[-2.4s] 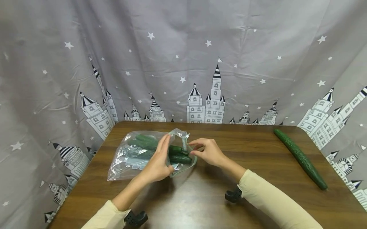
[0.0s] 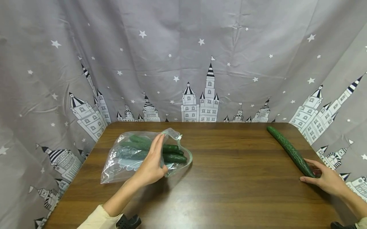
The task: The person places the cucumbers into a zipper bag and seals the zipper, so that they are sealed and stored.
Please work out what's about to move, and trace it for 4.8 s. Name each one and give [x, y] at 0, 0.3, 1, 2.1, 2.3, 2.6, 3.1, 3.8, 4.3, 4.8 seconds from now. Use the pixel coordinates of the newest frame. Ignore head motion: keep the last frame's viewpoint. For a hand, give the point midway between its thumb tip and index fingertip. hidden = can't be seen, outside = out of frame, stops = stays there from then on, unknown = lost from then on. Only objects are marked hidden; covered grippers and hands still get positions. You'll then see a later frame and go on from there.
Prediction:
green cucumber: [293, 153] [292, 152] [295, 144] [240, 140] [235, 141] [225, 145] [203, 149] [176, 151] [170, 152] [164, 155]
right hand: [295, 168] [296, 167] [304, 152] [260, 140] [254, 140] [244, 142] [220, 144] [192, 145] [186, 145] [178, 147]

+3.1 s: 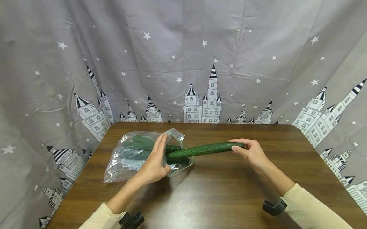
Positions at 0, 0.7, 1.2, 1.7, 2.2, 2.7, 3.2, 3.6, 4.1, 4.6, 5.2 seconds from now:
clear zipper bag: [147, 156] [147, 156] [147, 156] [147, 156] [147, 156] [147, 156] [147, 156] [149, 156] [152, 157] stops
green cucumber: [205, 149] [179, 152] [173, 152] [166, 155] [161, 157] [152, 162] [151, 165] stops
left hand: [160, 150] [161, 150] [161, 150] [161, 150] [160, 149] [160, 149] [161, 150] [163, 153] [170, 158] [177, 163] [183, 169]
right hand: [223, 145] [195, 146] [189, 146] [181, 148] [185, 147] [178, 155] [182, 151] [196, 147] [216, 141] [229, 138] [235, 139]

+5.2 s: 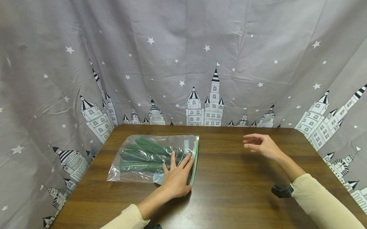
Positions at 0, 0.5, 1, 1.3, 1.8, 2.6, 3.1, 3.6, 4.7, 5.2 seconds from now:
left hand: [185, 171] [187, 173] [188, 170] [184, 168] [168, 149] [182, 128] [182, 138] stops
right hand: [237, 141] [234, 142] [207, 144] [193, 145] [188, 152] [188, 152] [188, 152] [188, 152] [188, 140] [188, 142]

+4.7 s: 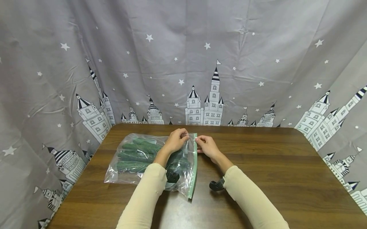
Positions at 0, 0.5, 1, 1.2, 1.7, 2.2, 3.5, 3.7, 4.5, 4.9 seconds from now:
right hand: [187, 140] [187, 142] [188, 144] [188, 145] [188, 146] [188, 147] [189, 155] [189, 156] [189, 161] [188, 163]

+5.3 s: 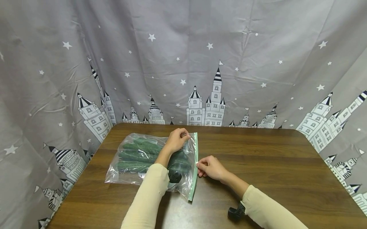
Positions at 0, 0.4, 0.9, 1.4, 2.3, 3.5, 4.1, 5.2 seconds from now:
right hand: [189, 167] [189, 169] [190, 170] [191, 171] [193, 176] [193, 179] [194, 182] [195, 189]

